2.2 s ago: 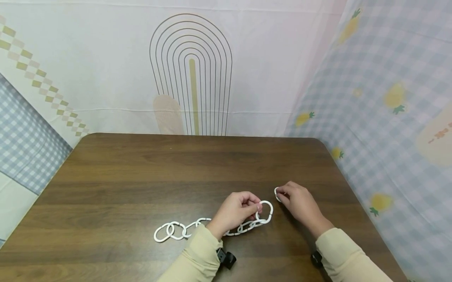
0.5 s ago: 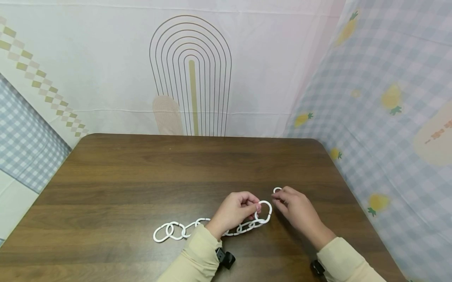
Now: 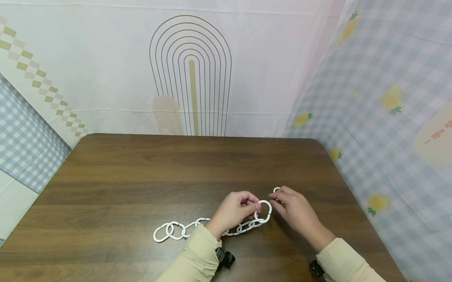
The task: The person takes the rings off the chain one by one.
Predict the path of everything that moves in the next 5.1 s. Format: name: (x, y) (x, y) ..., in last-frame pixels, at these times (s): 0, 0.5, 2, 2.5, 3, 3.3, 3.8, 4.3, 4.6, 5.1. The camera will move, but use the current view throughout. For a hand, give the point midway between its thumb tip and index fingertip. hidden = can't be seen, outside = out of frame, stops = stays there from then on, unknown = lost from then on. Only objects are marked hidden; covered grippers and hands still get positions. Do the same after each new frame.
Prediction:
white plastic ring chain: (206, 224) (206, 224) (205, 223) (205, 224) (205, 224) (205, 224) (205, 224) (205, 224) (205, 224) (226, 230)
right hand: (271, 200) (271, 201) (270, 214) (267, 218) (267, 220) (265, 222) (261, 224) stops

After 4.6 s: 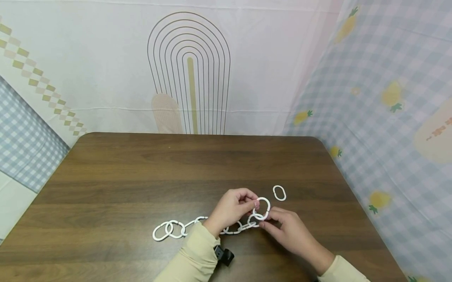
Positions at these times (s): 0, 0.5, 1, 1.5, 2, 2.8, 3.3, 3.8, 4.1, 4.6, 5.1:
white plastic ring chain: (205, 222) (226, 229) stops
white plastic ring: (256, 221) (257, 221) (257, 220) (259, 219) (260, 218) (262, 216) (263, 215) stops
right hand: (261, 224) (262, 225) (264, 225) (264, 223) (265, 222) (268, 220) stops

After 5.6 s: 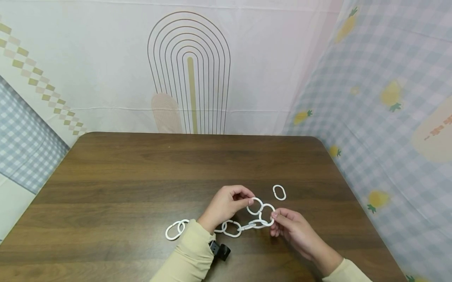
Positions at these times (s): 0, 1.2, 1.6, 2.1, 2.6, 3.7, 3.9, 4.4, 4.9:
white plastic ring: (254, 206) (252, 203) (250, 200) (247, 200) (244, 193) (239, 190) stops
white plastic ring: (267, 215) (265, 223) (264, 225) (263, 226) stops
left hand: (256, 200) (251, 197) (248, 196) (246, 195) (242, 189) (237, 187) (237, 188) stops
right hand: (271, 218) (269, 227) (269, 229) stops

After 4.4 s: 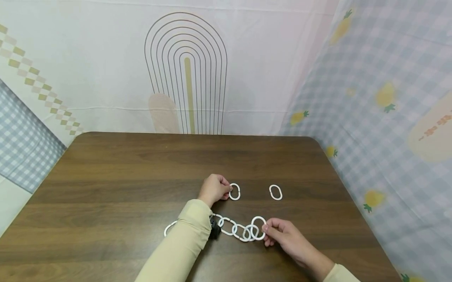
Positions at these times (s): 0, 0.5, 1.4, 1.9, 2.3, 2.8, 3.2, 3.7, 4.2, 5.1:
white plastic ring: (258, 228) (258, 228) (258, 229) (258, 229) (258, 229) (259, 229) (259, 229) (260, 225) (261, 221) (268, 213)
left hand: (233, 189) (232, 189) (232, 190) (231, 190) (231, 190) (230, 190) (231, 191) (238, 196) (244, 201) (248, 207)

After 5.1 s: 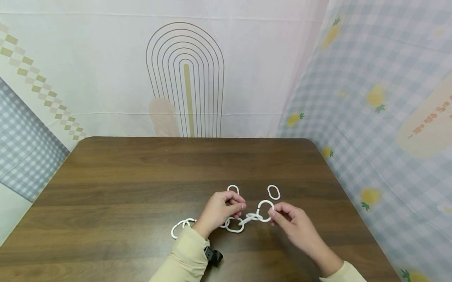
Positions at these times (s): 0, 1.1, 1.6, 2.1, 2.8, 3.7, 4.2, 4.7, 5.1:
white plastic ring: (266, 211) (263, 207) (260, 206) (259, 207) (259, 209) (259, 215) (259, 217) (258, 219) (257, 221)
left hand: (247, 206) (256, 210) (258, 213) (258, 213) (257, 213) (257, 211) stops
right hand: (270, 214) (268, 210) (265, 209) (264, 209) (264, 211) (265, 217) (265, 221) (264, 224) (262, 227)

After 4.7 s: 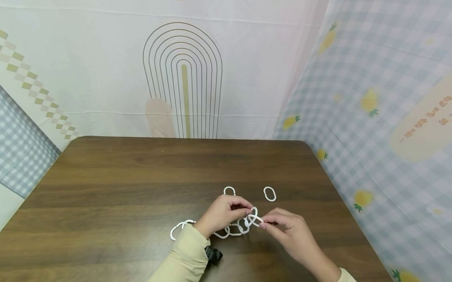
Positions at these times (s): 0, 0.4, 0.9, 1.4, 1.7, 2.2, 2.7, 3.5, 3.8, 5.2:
white plastic ring: (255, 220) (254, 222) (253, 225) (251, 226) (252, 227) (255, 225) (260, 220) (255, 212) (253, 210) (245, 202)
left hand: (253, 210) (254, 210) (252, 210) (251, 210) (250, 209) (249, 208) (247, 206) (242, 205) stops
right hand: (261, 225) (259, 228) (258, 234) (255, 237) (255, 236) (261, 231) (265, 221) (260, 211) (258, 209) (250, 201)

